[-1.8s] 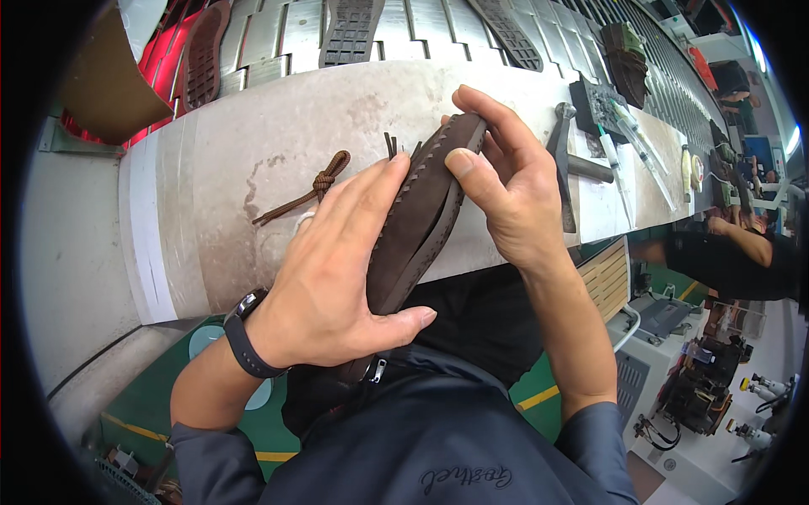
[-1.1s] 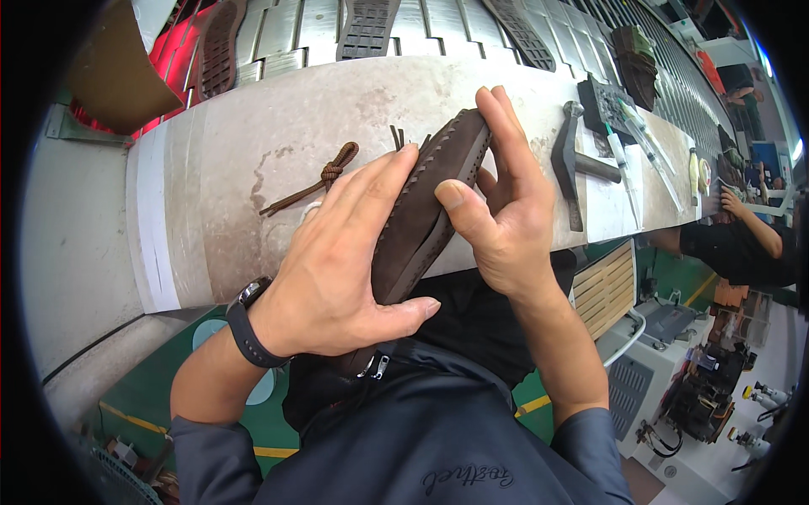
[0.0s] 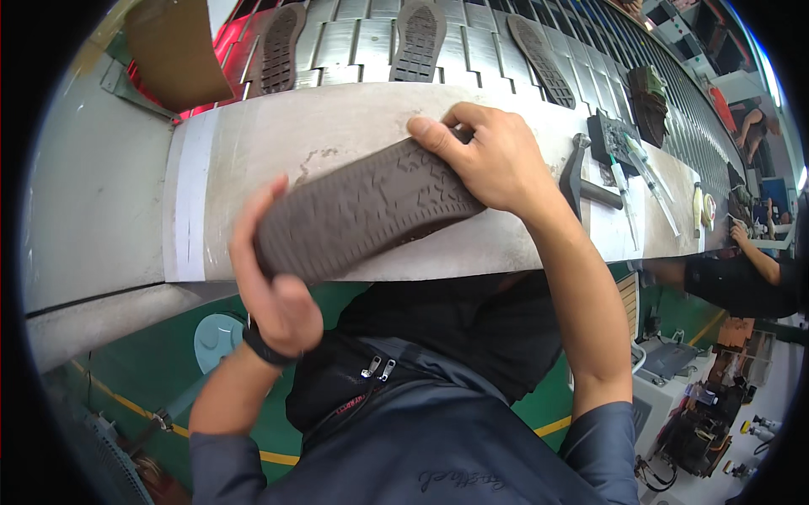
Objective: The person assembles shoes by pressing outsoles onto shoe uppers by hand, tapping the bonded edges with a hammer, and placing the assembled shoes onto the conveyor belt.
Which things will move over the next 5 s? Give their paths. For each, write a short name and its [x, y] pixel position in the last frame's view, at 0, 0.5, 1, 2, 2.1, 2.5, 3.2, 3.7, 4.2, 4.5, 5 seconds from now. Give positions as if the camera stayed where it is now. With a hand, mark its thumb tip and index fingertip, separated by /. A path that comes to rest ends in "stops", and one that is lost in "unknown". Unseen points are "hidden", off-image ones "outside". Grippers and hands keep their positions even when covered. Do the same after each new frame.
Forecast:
brown suede shoe on a green last: [367, 208] [433, 246] [431, 240] [431, 244] [435, 244] [435, 240] [444, 244] [442, 244] [442, 240] stops
cobbler's hammer: [578, 187] [578, 187] [578, 187] [578, 187] [578, 187] [578, 187] [574, 185] [556, 316] [538, 374] [536, 354] [547, 339]
left hand: [302, 286]/[270, 186] [451, 94]/[447, 124] [454, 98]/[436, 136] [454, 108]/[447, 128] [460, 109]/[450, 127] [465, 114]/[444, 127] [450, 205]/[447, 135] [439, 285]/[441, 206] [436, 284]/[444, 212] stops
right hand: [413, 135]/[452, 134] [478, 237]/[492, 259] [460, 171]/[480, 195] [463, 208]/[474, 227] [460, 235]/[484, 257] [455, 261]/[493, 274] [583, 210]/[579, 182] [522, 300]/[539, 263] [485, 383]/[487, 344] [495, 370]/[498, 332] [501, 356]/[495, 315]

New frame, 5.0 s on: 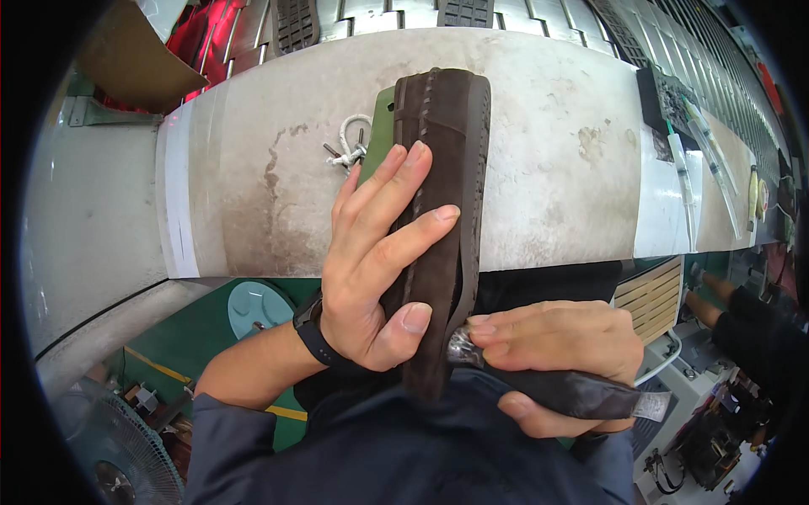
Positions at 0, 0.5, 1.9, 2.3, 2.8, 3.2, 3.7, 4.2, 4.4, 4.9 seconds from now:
brown suede shoe on a green last: [436, 234] [436, 226] [437, 208] [442, 217] [449, 229] [452, 229] [442, 217] [449, 215] [447, 203] [448, 205]
cobbler's hammer: [556, 389] [552, 362] [583, 240] [584, 281] [608, 150] [562, 415] [584, 393] [615, 334] [614, 255] [564, 60]
right hand: [498, 394]/[494, 350] [503, 375]/[507, 328] [530, 263]/[525, 206] [518, 301]/[510, 241] [545, 127]/[543, 102] [541, 410]/[546, 377] [526, 374]/[539, 326] [546, 336]/[548, 296] [541, 271]/[537, 236] [457, 57]/[466, 59]

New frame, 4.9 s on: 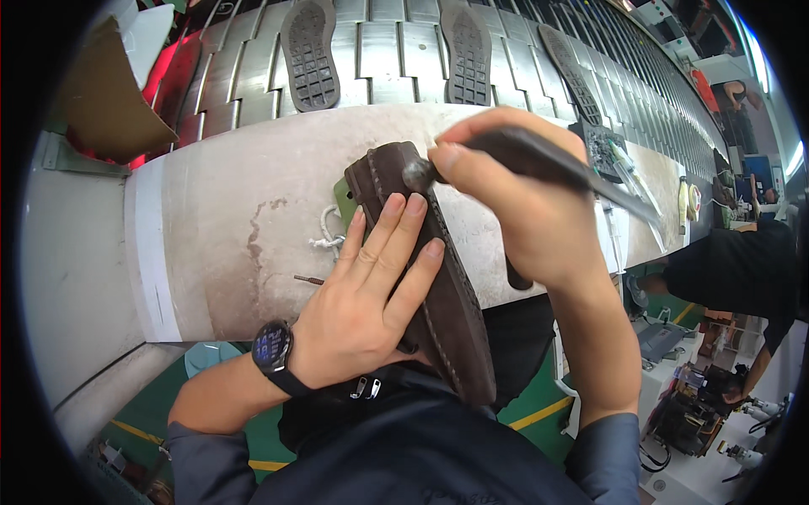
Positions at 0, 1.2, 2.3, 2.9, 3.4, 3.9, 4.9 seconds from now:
brown suede shoe on a green last: [427, 265] [572, 397] [396, 276] [421, 274] [428, 282] [428, 255] [416, 224]
cobbler's hammer: [525, 158] hidden [522, 337] [538, 386] [546, 376] [563, 300] [589, 223]
left hand: [430, 344]/[442, 239] [575, 418]/[648, 360] [404, 191]/[361, 119] [450, 240]/[374, 150] [459, 257]/[389, 145] [457, 306]/[389, 153] [439, 309]/[352, 110]

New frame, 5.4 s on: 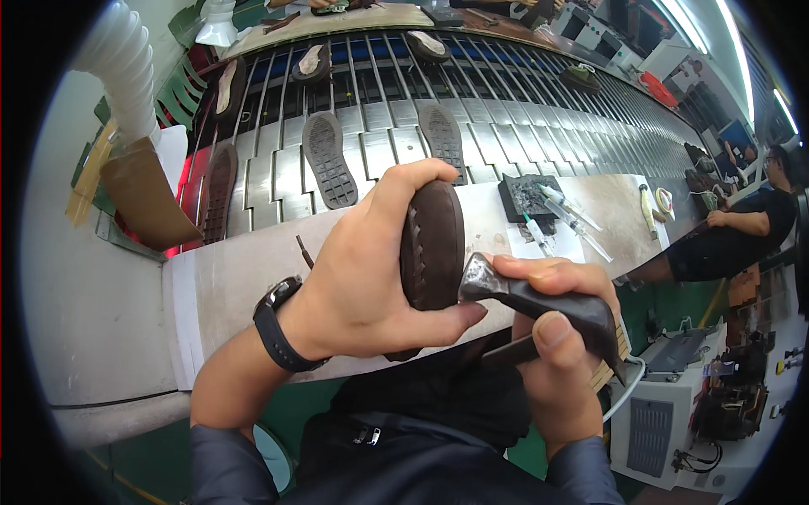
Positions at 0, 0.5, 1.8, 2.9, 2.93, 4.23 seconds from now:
brown suede shoe on a green last: [430, 252] [458, 301] [351, 362] [506, 120] [509, 125] hidden
cobbler's hammer: [556, 313] [617, 371] [436, 273] stops
left hand: [461, 311]/[451, 168] [474, 346]/[485, 212] [249, 270]/[313, 245] [346, 362]/[337, 339] [338, 364]/[329, 343] [290, 367]/[284, 364]
right hand: [554, 318]/[548, 264] [549, 395]/[566, 330] [436, 439]/[384, 379] [511, 123]/[521, 136] [509, 126]/[520, 137] [427, 64]/[451, 45]

